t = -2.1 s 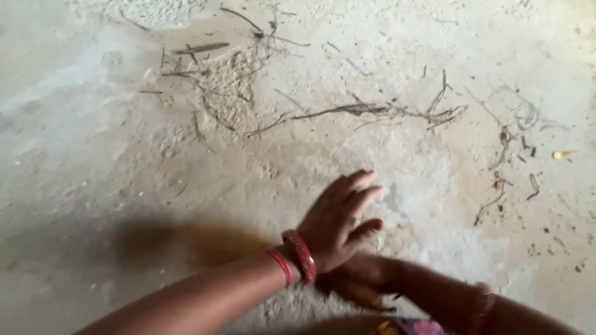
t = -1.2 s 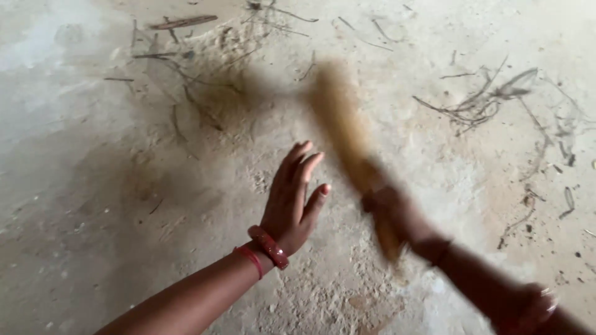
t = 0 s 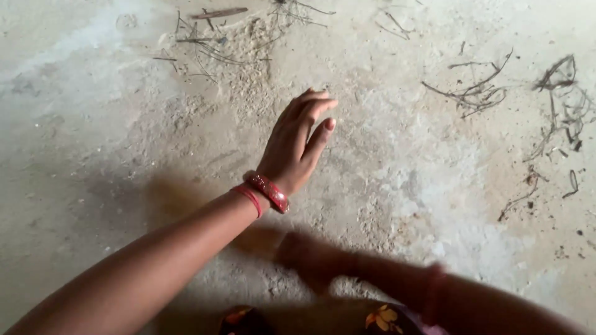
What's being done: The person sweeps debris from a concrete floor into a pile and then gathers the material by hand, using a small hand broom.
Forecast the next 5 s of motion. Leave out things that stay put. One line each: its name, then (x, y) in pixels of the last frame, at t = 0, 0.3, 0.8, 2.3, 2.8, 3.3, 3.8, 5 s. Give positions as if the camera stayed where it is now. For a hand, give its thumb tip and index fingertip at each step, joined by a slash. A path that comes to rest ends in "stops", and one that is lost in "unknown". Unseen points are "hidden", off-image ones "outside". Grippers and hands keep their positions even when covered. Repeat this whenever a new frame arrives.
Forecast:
small straw hand broom: (253, 242) (312, 159) (394, 145) (372, 179) (371, 182) (389, 165) (458, 132) (392, 156)
left hand: (329, 123)/(331, 104) (296, 149)/(290, 135) (302, 201)/(301, 179) (394, 228)/(395, 222) (392, 223)/(393, 218) (365, 194)/(370, 196) (336, 202)/(341, 207) (332, 187)/(340, 213)
right hand: (298, 240)/(284, 229) (342, 163)/(339, 150) (400, 167)/(401, 153) (415, 194)/(392, 221) (394, 222)/(391, 200) (407, 214)/(398, 200) (450, 161)/(448, 143) (435, 198)/(421, 177)

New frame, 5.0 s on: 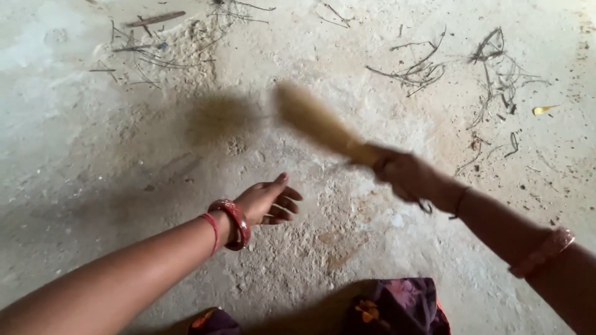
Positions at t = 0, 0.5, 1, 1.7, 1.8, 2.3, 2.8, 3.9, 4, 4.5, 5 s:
small straw hand broom: (340, 140) (386, 131) (404, 160) (431, 163) (437, 160) (411, 162) (422, 153) (393, 161) (397, 160) (413, 153) (400, 149)
left hand: (284, 176)/(297, 201) (300, 199)/(307, 208) (301, 210)/(306, 219) (301, 213)/(304, 221) (298, 212)/(302, 220) (298, 213)/(302, 219) (301, 213)/(305, 221) (301, 217)/(305, 225) (299, 217)/(303, 225) (306, 215)/(309, 223) (307, 217)/(310, 225)
right hand: (383, 174)/(369, 156) (363, 207)/(350, 196) (335, 224)/(334, 214) (359, 222)/(360, 216) (367, 218)/(370, 212) (370, 246)/(369, 237) (371, 210)/(373, 208) (357, 234)/(358, 230) (359, 225)/(361, 220) (368, 211)/(371, 207) (365, 211)/(369, 206)

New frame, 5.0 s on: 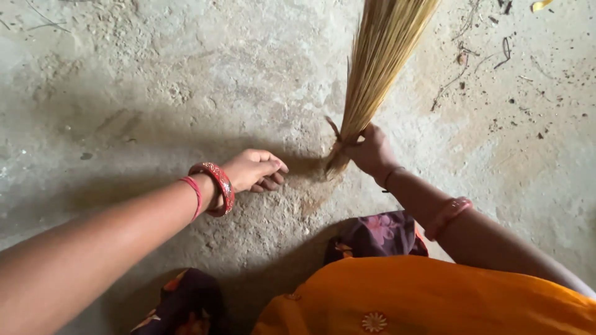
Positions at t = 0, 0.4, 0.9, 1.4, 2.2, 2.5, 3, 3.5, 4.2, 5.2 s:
small straw hand broom: (375, 70) (373, 65) (351, 68) (351, 74) (321, 80) (314, 91) (200, 81) outside (166, 12) outside
left hand: (277, 163)/(282, 171) (278, 162)/(283, 169) (273, 162)/(279, 170) (268, 165)/(273, 171) (277, 171)/(279, 172) (293, 151)/(296, 157) (194, 126)/(198, 135) (137, 145)/(110, 149) (123, 91)/(60, 78) (41, 195)/outside
right hand: (340, 148)/(345, 141) (338, 144)/(348, 135) (329, 149)/(332, 145) (332, 157)/(335, 145) (323, 153)/(330, 140) (303, 151)/(307, 158) (227, 119)/(233, 120) (272, 25)/(273, 38) (196, 69)/(209, 52) outside/(129, 22)

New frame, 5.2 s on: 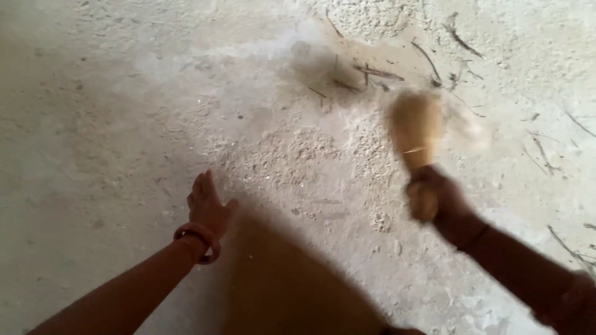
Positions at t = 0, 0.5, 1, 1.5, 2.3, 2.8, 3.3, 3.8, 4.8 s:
small straw hand broom: (417, 149) (436, 153) (412, 173) (331, 195) (353, 179) (386, 156) (405, 162) (464, 173) (484, 176)
cluster of thin twigs: (452, 88) (445, 91) (446, 99) stops
left hand: (237, 203)/(208, 173) (269, 213)/(246, 182) (259, 224)/(247, 205) (226, 179)/(199, 168) (189, 158)/(172, 158) (221, 169)/(221, 190) (254, 175)/(266, 188) (320, 195)/(314, 197) (336, 204)/(335, 216)
right hand: (418, 167)/(412, 183) (431, 179)/(429, 192) (408, 199)/(410, 205) (341, 225)/(347, 210) (362, 223)/(362, 221) (389, 192)/(385, 203) (407, 197)/(405, 205) (467, 201)/(463, 215) (492, 197)/(484, 204)

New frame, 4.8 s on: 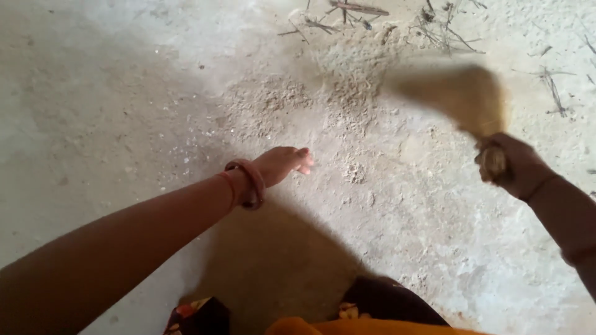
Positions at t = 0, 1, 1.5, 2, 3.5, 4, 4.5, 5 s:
small straw hand broom: (477, 114) (419, 124) (365, 122) (361, 108) (367, 64) (360, 84) (353, 77) (369, 87)
left hand: (305, 150)/(309, 164) (312, 161)/(289, 163) (300, 104)/(277, 78) (291, 102)/(277, 95) (350, 97)/(340, 66) (350, 100)/(338, 79) (343, 107)/(338, 85) (321, 61)/(314, 86)
right hand: (484, 136)/(475, 146) (441, 147)/(439, 158) (402, 149)/(398, 161) (383, 133)/(378, 147) (373, 128)/(368, 136) (377, 132)/(369, 140) (395, 110)/(376, 121) (401, 122)/(394, 109)

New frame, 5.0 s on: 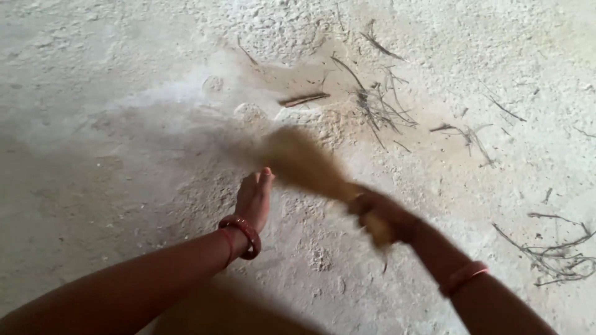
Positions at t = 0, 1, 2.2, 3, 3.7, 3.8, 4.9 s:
small straw hand broom: (321, 177) (369, 205) (438, 208) (321, 201) (330, 188) (293, 200) (249, 189)
cluster of thin twigs: (380, 107) (472, 130) (482, 137) stops
left hand: (271, 165)/(269, 182) (307, 205)/(303, 207) (290, 205)/(294, 216) (286, 211)/(277, 210) (285, 227)/(279, 211) (282, 226)/(277, 212) (239, 203)/(244, 199)
right hand: (357, 209)/(348, 193) (397, 247)/(395, 221) (428, 237)/(434, 237) (340, 237)/(345, 215) (324, 224)/(330, 207) (315, 236)/(317, 219) (290, 213)/(289, 208)

